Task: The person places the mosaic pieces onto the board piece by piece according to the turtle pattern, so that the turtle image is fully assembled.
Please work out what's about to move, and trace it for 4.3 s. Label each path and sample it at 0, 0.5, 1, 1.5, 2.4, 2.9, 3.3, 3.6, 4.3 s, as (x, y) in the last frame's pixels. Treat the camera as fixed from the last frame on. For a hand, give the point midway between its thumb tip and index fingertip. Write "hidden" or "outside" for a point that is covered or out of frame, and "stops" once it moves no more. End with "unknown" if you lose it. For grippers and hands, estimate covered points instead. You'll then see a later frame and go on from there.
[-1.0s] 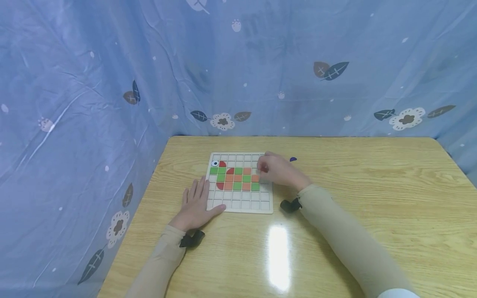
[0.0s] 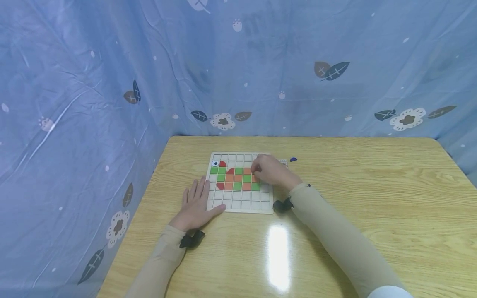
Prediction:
blue semicircle mosaic piece: (294, 159) (294, 159) (294, 159) (294, 159) (294, 162) (290, 165) (282, 168) (279, 170) (295, 157)
right hand: (254, 173) (261, 173) (278, 164) (293, 158) (292, 166) (290, 168) (283, 170) (278, 171) (295, 159)

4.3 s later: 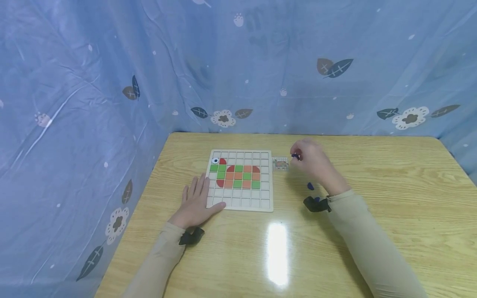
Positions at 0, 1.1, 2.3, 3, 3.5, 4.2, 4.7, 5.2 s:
blue semicircle mosaic piece: (296, 156) (266, 174) stops
blue semicircle mosaic piece: (310, 186) (310, 186) (310, 186) (310, 186) (310, 186) (310, 187) (299, 184) (274, 184)
right hand: (296, 157) (264, 178) (289, 171) (311, 180) (311, 186) (307, 193) (297, 188) (275, 188)

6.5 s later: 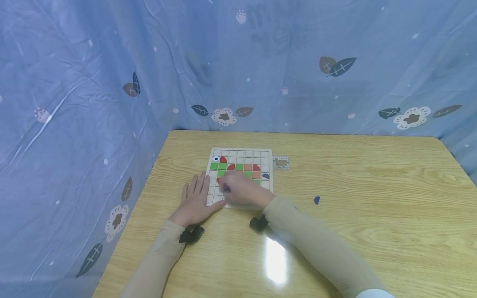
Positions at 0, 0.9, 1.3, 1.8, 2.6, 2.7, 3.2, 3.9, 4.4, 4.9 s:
blue semicircle mosaic piece: (317, 199) (317, 199) (317, 199) (317, 199) (317, 199) (317, 199) (316, 200) (313, 201) (311, 201) (301, 191)
right hand: (226, 194) (241, 187) (259, 193) (287, 192) (314, 196) (315, 198) (314, 202) (312, 203) (310, 202) (300, 194)

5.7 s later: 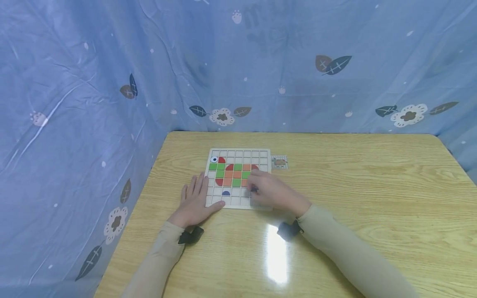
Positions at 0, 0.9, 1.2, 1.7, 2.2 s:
blue semicircle mosaic piece: (254, 189) (244, 192) stops
right hand: (253, 194) (244, 196) (244, 196) (245, 190) (269, 169)

